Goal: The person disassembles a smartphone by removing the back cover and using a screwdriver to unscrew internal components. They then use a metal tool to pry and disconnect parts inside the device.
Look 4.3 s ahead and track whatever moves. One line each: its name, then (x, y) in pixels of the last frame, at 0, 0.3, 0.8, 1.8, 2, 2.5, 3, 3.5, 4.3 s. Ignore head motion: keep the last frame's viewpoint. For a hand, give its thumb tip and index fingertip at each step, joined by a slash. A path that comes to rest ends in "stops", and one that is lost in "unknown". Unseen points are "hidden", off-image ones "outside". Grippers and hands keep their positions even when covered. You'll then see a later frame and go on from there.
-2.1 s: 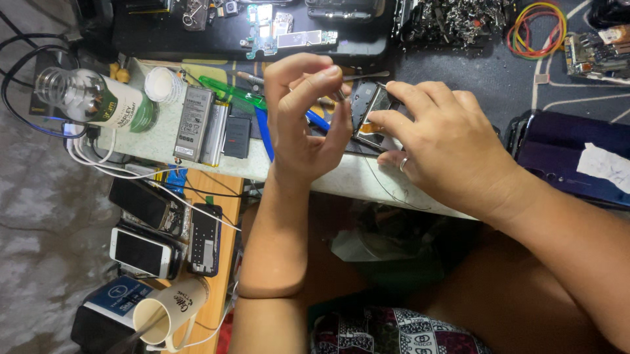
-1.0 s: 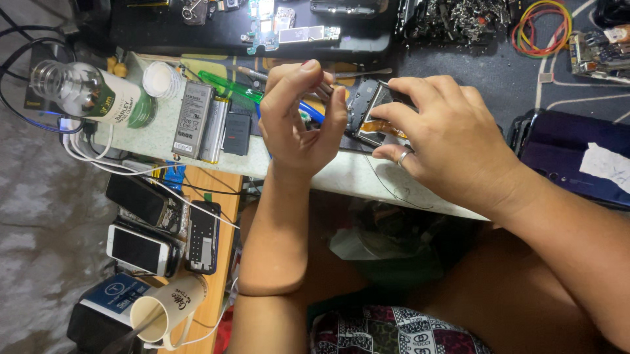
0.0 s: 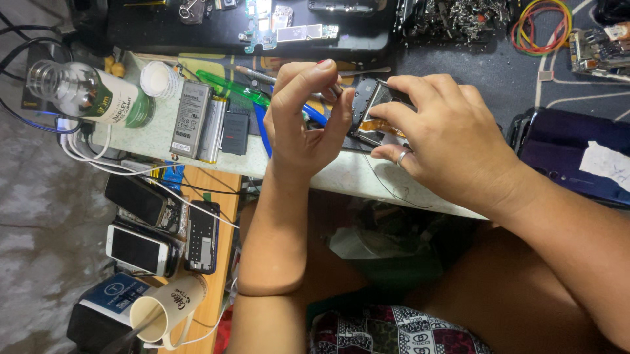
red-capped precision screwdriver: (336, 88) (338, 85) (340, 83) (330, 80) (326, 80) (333, 86) (306, 80) (313, 80) (312, 72)
left hand: (351, 86)/(323, 65) (355, 87)/(327, 56) (353, 89)/(322, 57) (349, 86)/(310, 51) (350, 87)/(309, 50) (364, 94)/(326, 67) (297, 69)/(259, 49) (301, 68)/(274, 27) (298, 61)/(267, 27)

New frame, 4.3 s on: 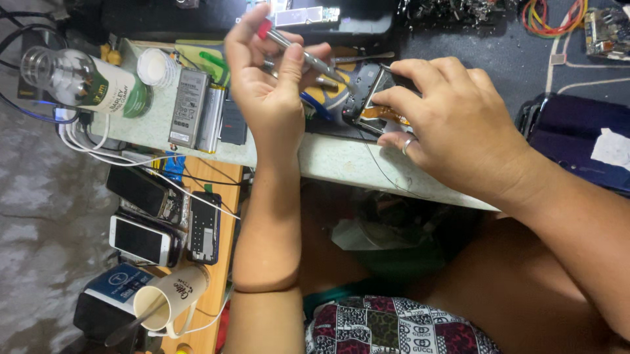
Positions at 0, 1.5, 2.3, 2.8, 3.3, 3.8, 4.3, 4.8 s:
red-capped precision screwdriver: (309, 59) (328, 80) (326, 78) (327, 77) (324, 82) (330, 74) (315, 80) (318, 80)
left hand: (295, 48)/(262, 13) (347, 87)/(319, 58) (340, 81)/(314, 55) (340, 80)/(312, 54) (341, 80)/(311, 53) (338, 81)/(309, 56) (323, 83)/(268, 61) (328, 84)/(271, 60)
right hand: (388, 144)/(381, 101) (383, 137)/(379, 93) (384, 139)/(379, 95) (385, 138)/(380, 94) (385, 138)/(380, 93) (384, 140)/(379, 93) (378, 129)/(380, 92) (373, 115)/(386, 106)

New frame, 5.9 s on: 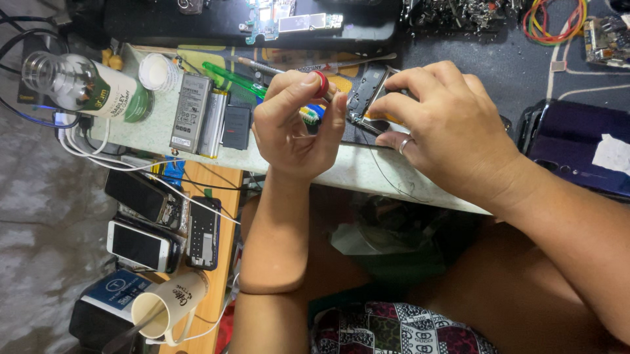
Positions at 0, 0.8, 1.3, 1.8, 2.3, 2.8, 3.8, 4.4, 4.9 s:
red-capped precision screwdriver: (329, 96) (330, 97) (344, 102) (339, 99) (339, 94) (339, 94) (340, 97) (323, 95) (328, 97)
opened smartphone frame with orange flex cable: (384, 114) (384, 115) (387, 115) (409, 120) (409, 118) (409, 118) (409, 118) (393, 115) (380, 107)
left hand: (342, 95)/(308, 80) (344, 95)/(310, 79) (364, 106)/(329, 85) (352, 99)/(321, 76) (351, 95)/(324, 73) (350, 95)/(320, 71) (350, 96)/(319, 76) (332, 103)/(270, 78) (344, 104)/(284, 81)
right hand: (384, 143)/(378, 115) (382, 144)/(378, 114) (383, 143)/(377, 113) (408, 130)/(416, 91) (408, 134)/(404, 102) (409, 136)/(401, 103) (409, 137)/(401, 102) (382, 128)/(383, 111) (371, 126)/(386, 117)

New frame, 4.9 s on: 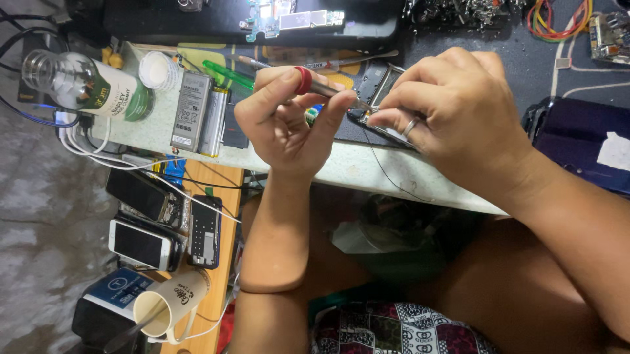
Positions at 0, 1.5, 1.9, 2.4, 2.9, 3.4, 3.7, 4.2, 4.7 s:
red-capped precision screwdriver: (330, 92) (303, 148) (276, 87) (273, 81) (289, 82) stops
opened smartphone frame with orange flex cable: (382, 103) (388, 106) (380, 108) (377, 105) (380, 107) (388, 109) (383, 109) (381, 111) (393, 141)
metal craft knife: (254, 63) (254, 63) (254, 63) (254, 63) (254, 63) (305, 73) (303, 78) (299, 68) (277, 167)
left hand: (345, 100)/(285, 76) (297, 151)/(300, 140) (264, 94)/(264, 80) (234, 71)/(243, 55) (254, 72)/(253, 74) (268, 70)/(263, 74) (269, 61)/(268, 60) (257, 66)/(259, 48) (320, 144)/(302, 134)
right hand: (373, 123)/(388, 114) (389, 160)/(391, 145) (388, 151)/(391, 128) (390, 149)/(393, 129) (393, 149)/(394, 133) (398, 152)/(393, 128) (397, 152)/(391, 129) (393, 153)/(390, 133) (375, 159)/(369, 112)

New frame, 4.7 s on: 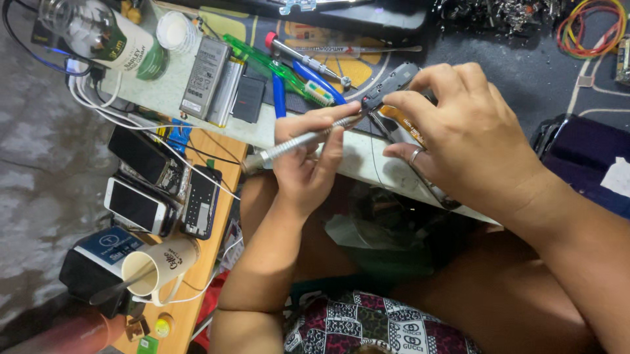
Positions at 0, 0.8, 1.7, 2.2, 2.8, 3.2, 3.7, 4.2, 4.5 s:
opened smartphone frame with orange flex cable: (412, 136) (412, 135) (411, 131) (420, 142) (412, 143) (417, 146) (425, 150) (416, 146) (420, 142)
metal craft knife: (303, 142) (332, 159) (351, 169) (340, 170) (337, 166) (353, 172) (350, 173) stops
small black plastic speaker cover: (388, 86) (388, 86) (388, 86) (387, 93) (385, 93) (387, 95) (389, 98) (383, 99) (386, 104)
left hand: (337, 129)/(321, 117) (363, 138)/(344, 136) (372, 144)/(347, 166) (365, 148)/(358, 144) (367, 139)/(363, 135) (373, 145)/(365, 151) (373, 147)/(365, 147) (372, 143)/(366, 143) (371, 142)/(366, 141)
right hand: (391, 152)/(392, 102) (392, 151)/(396, 84) (393, 150)/(392, 78) (400, 120)/(399, 70) (395, 107)/(386, 81) (399, 105)/(388, 81) (401, 101)/(393, 85) (405, 93)/(393, 81) (416, 65)/(412, 64)

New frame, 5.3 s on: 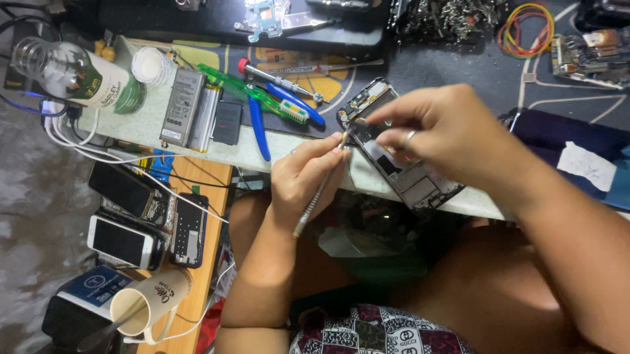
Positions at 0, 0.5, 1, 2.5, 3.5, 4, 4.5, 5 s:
opened smartphone frame with orange flex cable: (400, 148) (400, 148) (400, 148) (383, 149) (388, 152) stops
metal craft knife: (322, 183) (317, 181) (319, 181) (313, 178) (310, 176) (308, 170) (307, 166) (301, 166)
small black plastic speaker cover: (369, 129) (370, 135) (489, 87) (510, 64) stops
left hand: (347, 151)/(339, 150) (344, 150)/(333, 149) (345, 150)/(335, 149) (341, 147)/(327, 146) (343, 146)/(332, 141) (342, 146)/(332, 140) (344, 146)/(334, 137) (337, 143)/(329, 141)
right hand: (385, 136)/(371, 117) (409, 139)/(395, 122) (521, 55)/(507, 56) (375, 142)/(380, 130) (380, 141)/(377, 124) stops

